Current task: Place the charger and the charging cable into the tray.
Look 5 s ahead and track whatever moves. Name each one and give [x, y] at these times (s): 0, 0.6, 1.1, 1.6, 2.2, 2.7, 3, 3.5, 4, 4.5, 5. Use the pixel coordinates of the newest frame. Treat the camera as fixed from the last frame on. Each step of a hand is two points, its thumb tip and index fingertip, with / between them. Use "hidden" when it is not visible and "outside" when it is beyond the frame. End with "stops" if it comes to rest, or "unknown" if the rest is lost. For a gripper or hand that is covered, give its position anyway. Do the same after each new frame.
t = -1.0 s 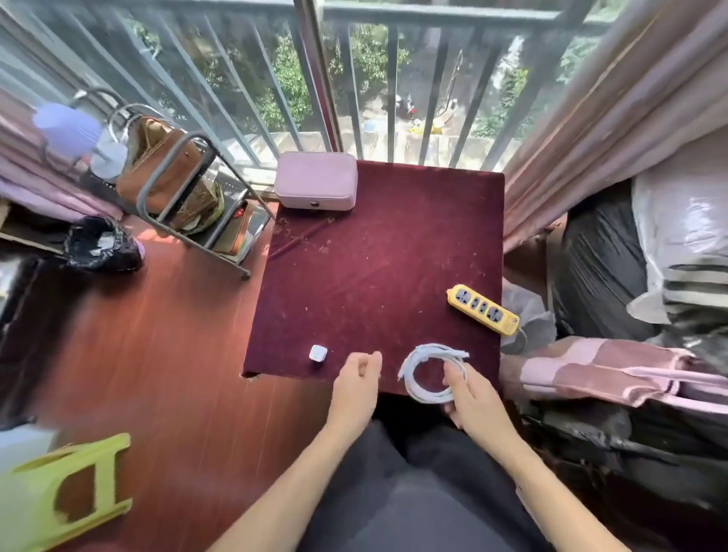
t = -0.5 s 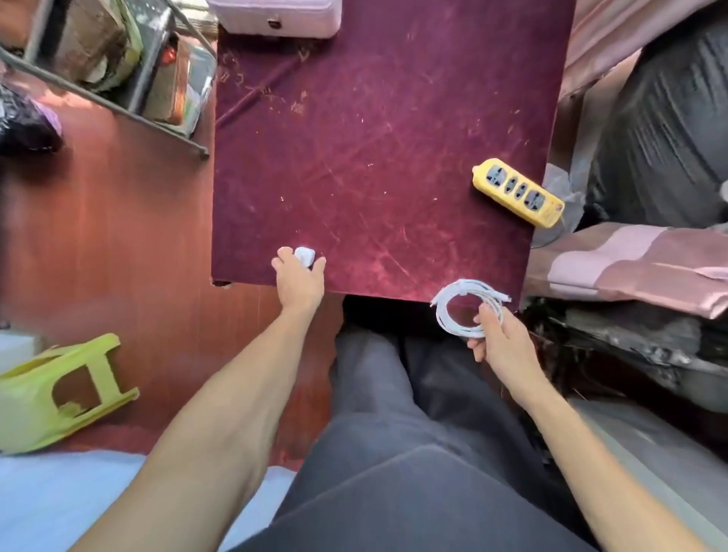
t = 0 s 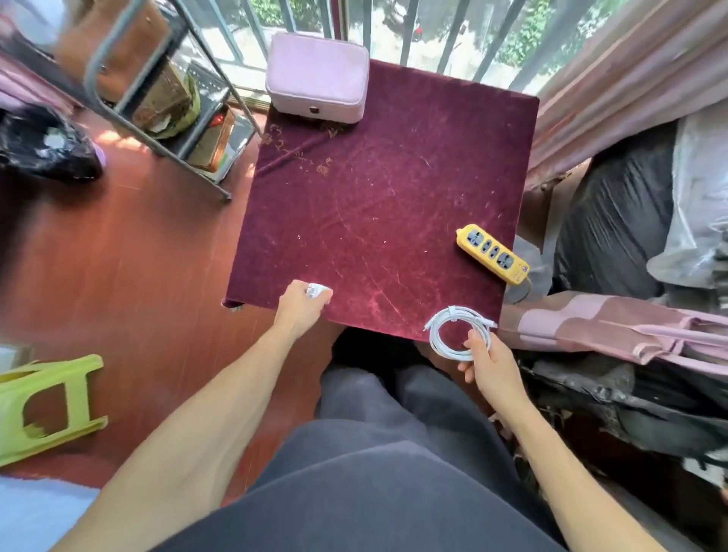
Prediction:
white cube charger: [316, 291] [284, 462] [199, 534] [15, 529] outside outside outside outside outside outside outside
coiled white charging cable: [458, 333] [410, 336] [254, 369] [105, 363] outside outside outside outside outside outside outside
left hand: [329, 295]/[320, 300] [291, 449]/[296, 453] [200, 516]/[225, 512] [29, 511]/[60, 502] outside outside outside outside outside outside outside
right hand: [474, 334]/[461, 349] [425, 332]/[427, 355] [264, 357]/[283, 376] [110, 353]/[124, 371] outside outside outside outside outside outside outside

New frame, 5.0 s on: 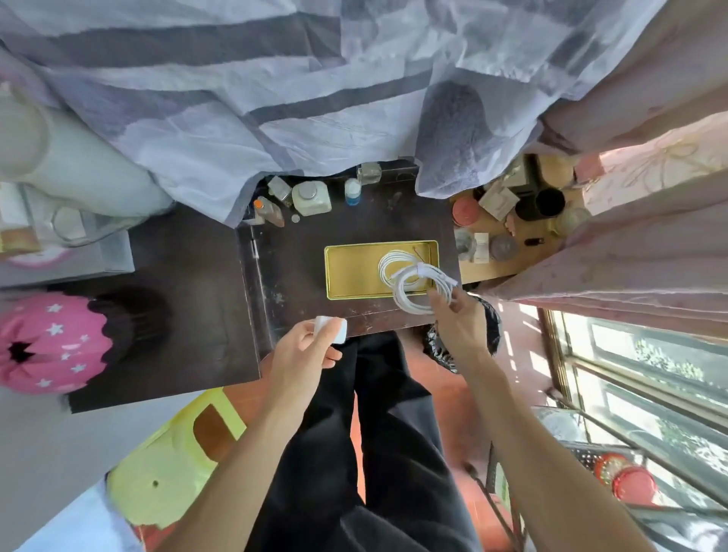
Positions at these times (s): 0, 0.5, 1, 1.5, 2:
white cube charger: [331, 329] [322, 323] [334, 311] [356, 267] [354, 263]
coiled white charging cable: [422, 288] [402, 270] stops
left hand: [331, 321]/[328, 327] [326, 320]/[323, 322] [340, 315]/[337, 309] [369, 262]/[358, 274] [368, 262]/[348, 265]
right hand: [432, 293]/[433, 308] [406, 270]/[415, 285] [418, 280]/[427, 286] [420, 293]/[417, 295] [427, 311]/[421, 313]

